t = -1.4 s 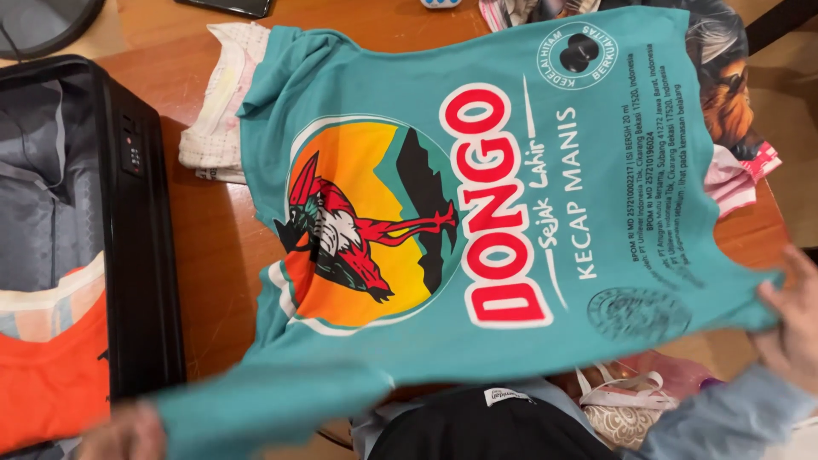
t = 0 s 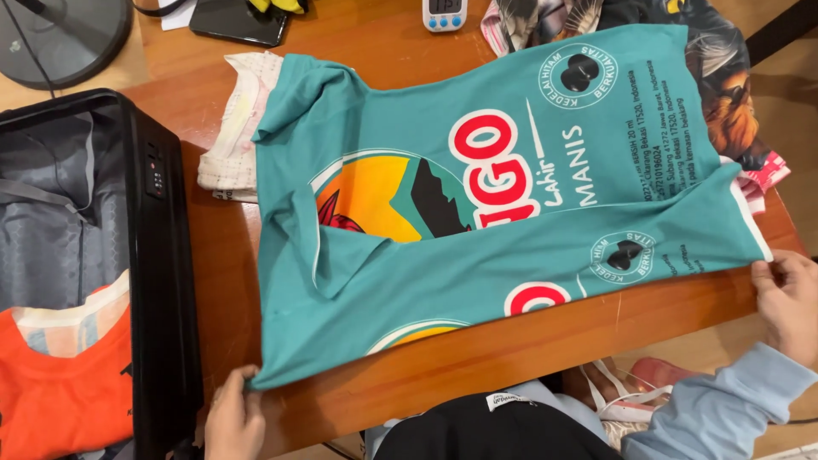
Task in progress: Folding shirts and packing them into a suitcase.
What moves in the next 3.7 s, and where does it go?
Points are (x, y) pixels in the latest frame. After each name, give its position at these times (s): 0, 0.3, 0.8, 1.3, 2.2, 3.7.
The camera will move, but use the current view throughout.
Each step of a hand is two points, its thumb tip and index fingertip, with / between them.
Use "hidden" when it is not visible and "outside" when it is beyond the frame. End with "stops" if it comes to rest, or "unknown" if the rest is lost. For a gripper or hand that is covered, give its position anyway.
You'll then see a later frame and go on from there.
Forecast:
left hand: (249, 391)/(250, 370) (266, 403)/(263, 375) (375, 258)/(383, 240) (351, 275)/(354, 244) (362, 231)/(353, 217) (384, 281)/(369, 242)
right hand: (758, 264)/(760, 265) (785, 268)/(784, 256) (679, 212)/(688, 198) (701, 256)/(709, 229) (703, 167)/(724, 158) (753, 160)/(784, 135)

